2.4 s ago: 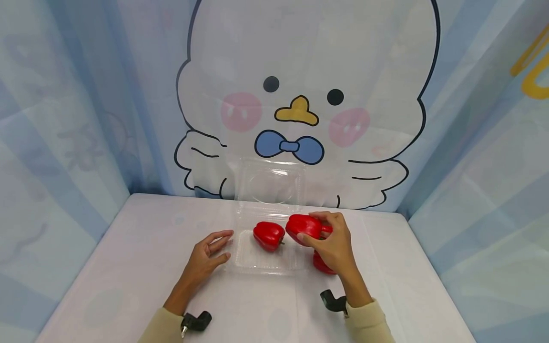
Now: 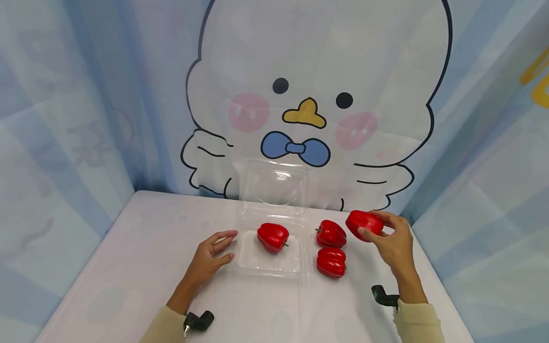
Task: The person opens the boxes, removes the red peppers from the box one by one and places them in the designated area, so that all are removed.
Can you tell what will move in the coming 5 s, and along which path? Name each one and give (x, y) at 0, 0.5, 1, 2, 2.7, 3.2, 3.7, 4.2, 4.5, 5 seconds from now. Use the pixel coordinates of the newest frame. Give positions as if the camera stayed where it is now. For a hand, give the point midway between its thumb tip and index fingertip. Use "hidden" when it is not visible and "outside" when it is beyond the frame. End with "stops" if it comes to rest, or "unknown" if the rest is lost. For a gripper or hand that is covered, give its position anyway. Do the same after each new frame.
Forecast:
red bell pepper: (365, 225) (370, 228) (370, 232) (367, 238) stops
right hand: (368, 219) (372, 222) (373, 226) (369, 231) (371, 228) (361, 222) (347, 221) (332, 222) (322, 223) (306, 225)

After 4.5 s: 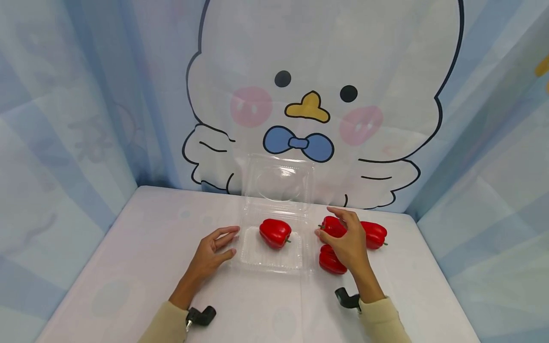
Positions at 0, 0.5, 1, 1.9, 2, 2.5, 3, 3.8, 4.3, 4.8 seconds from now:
red bell pepper: (275, 232) (275, 232) (275, 232) (275, 232) (275, 232) (276, 232) (273, 232) (276, 230) (284, 229) (292, 229)
right hand: (325, 220) (308, 221) (296, 227) (282, 234) (282, 234) (280, 233) (275, 232) (279, 231) (287, 230) (296, 230)

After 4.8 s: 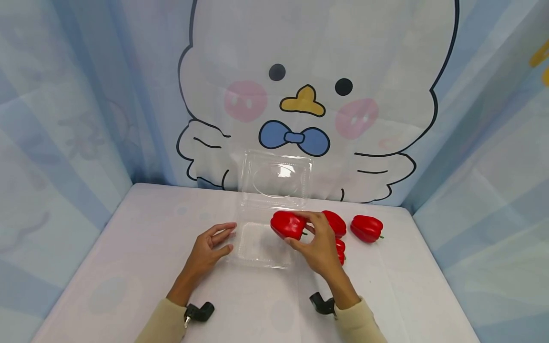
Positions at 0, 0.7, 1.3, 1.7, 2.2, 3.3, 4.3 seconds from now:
red bell pepper: (288, 225) (303, 223) (319, 225) (328, 227) (339, 232) (357, 241) (368, 252)
right hand: (293, 226) (309, 224) (323, 225) (334, 228) (345, 232) (363, 239) (373, 251)

